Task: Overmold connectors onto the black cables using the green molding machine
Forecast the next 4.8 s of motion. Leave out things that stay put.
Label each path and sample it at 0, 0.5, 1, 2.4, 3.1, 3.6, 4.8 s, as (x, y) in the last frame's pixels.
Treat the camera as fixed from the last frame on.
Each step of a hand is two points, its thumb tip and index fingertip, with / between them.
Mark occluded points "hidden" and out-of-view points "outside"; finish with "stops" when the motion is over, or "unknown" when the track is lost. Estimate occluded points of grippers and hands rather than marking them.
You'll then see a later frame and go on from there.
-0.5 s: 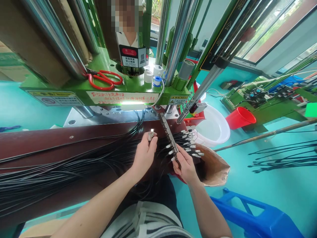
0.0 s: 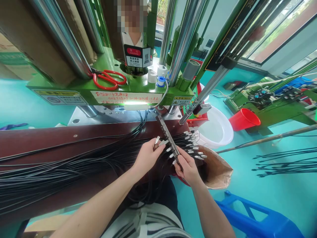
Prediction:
slotted metal fixture bar: (168, 137) (167, 138) (163, 141) (166, 141) (167, 139) (170, 138) hidden
bunch of black cables with connectors: (158, 145) (154, 151) (156, 152) (160, 151) (161, 149) (164, 147) (151, 133)
left hand: (164, 145)/(161, 149) (157, 138)/(153, 143) (160, 141)/(152, 146) (151, 137)/(149, 146) (152, 134)/(153, 142) (152, 136)/(153, 139) (139, 135)/(129, 134)

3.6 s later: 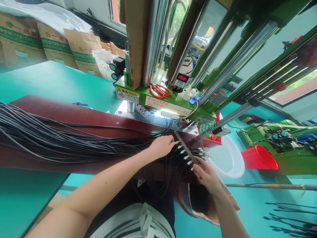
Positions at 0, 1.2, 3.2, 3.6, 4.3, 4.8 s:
slotted metal fixture bar: (186, 149) hidden (174, 138) stops
bunch of black cables with connectors: (177, 156) (169, 140) (172, 150) stops
bunch of black cables with connectors: (167, 126) (167, 126) (167, 126) (167, 126) (169, 122) (168, 119)
left hand: (174, 142)/(173, 145) (162, 138)/(156, 135) (160, 130)/(159, 132) (159, 130)/(158, 132) (171, 117)/(171, 117) (173, 113)/(174, 113)

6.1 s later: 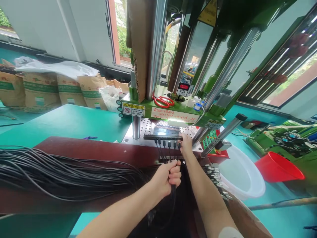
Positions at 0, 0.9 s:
slotted metal fixture bar: (162, 138) (174, 148)
bunch of black cables with connectors: (171, 159) (85, 124)
left hand: (176, 161)/(177, 163) (91, 121)/(84, 122)
right hand: (182, 133)/(181, 136) (189, 153)/(187, 150)

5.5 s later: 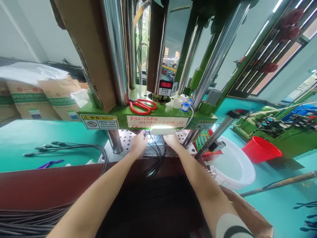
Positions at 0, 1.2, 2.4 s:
left hand: (146, 137)/(145, 133) (149, 137)/(149, 136) (154, 135)/(155, 134)
right hand: (166, 135)/(166, 138) (163, 136)/(162, 136) (157, 131)/(157, 133)

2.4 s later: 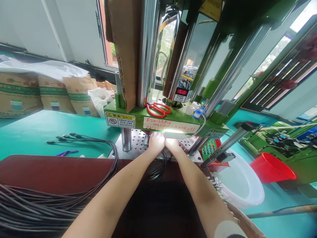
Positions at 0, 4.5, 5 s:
right hand: (165, 135)/(164, 137) (210, 228)/(210, 214) (210, 231)/(211, 216)

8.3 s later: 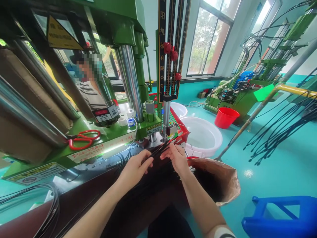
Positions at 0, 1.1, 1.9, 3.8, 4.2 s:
slotted metal fixture bar: hidden hidden (141, 152) (158, 163) (158, 164)
bunch of black cables with connectors: (159, 149) (166, 181) (146, 178) (154, 185) hidden
left hand: (152, 159)/(151, 163) (169, 186)/(170, 187) (151, 175)/(152, 178) (162, 186)/(159, 189) unknown
right hand: (170, 144)/(164, 150) (161, 171)/(155, 177) (144, 155)/(140, 155) (165, 177)/(160, 172) (162, 179)/(159, 172)

